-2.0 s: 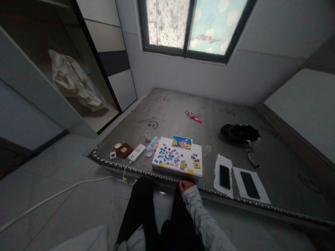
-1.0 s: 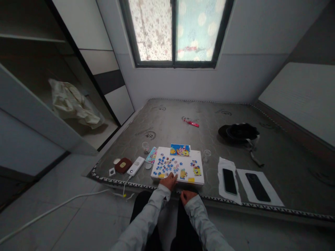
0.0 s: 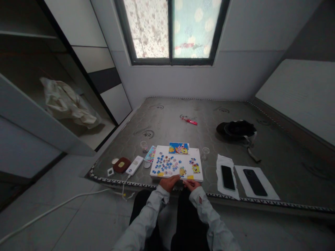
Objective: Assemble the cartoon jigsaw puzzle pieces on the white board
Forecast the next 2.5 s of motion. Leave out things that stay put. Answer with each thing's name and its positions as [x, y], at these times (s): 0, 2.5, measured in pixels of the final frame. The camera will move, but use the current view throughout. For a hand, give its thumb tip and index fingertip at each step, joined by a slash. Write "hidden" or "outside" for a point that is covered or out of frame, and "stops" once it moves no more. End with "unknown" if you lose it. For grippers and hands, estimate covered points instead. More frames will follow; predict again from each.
left hand: [175, 183]/[180, 178] [152, 200]/[156, 199]

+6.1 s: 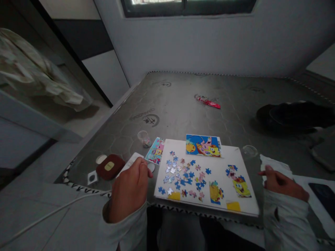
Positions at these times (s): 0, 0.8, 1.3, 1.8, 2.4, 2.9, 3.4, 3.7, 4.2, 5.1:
left hand: [141, 164]/[147, 174] [148, 169]/[149, 169] unknown
right hand: [264, 167]/[261, 174] [245, 167]/[249, 172] [243, 166]/[246, 172] [241, 166]/[245, 172] [241, 165]/[244, 173] [242, 165]/[245, 172] stops

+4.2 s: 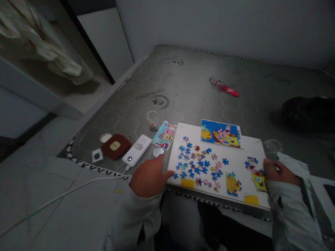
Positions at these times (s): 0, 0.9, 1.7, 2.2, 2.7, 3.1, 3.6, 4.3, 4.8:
left hand: [171, 171]/[164, 162] [170, 176]/[173, 171] [170, 175]/[172, 173] [170, 175]/[171, 173] [170, 175]/[170, 173] [170, 174]/[170, 171] [170, 175]/[171, 173] [170, 175]/[171, 174] [171, 176]/[172, 177]

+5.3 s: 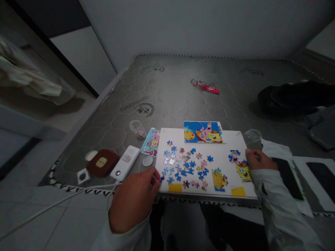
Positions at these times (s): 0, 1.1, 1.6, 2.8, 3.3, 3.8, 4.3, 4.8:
left hand: [156, 182]/[158, 181] [156, 183]/[161, 178] [156, 183]/[160, 178] [197, 162]/[195, 157] [204, 153]/[204, 152] [199, 154]/[199, 153] [200, 161]/[200, 157] [182, 166]/[185, 158]

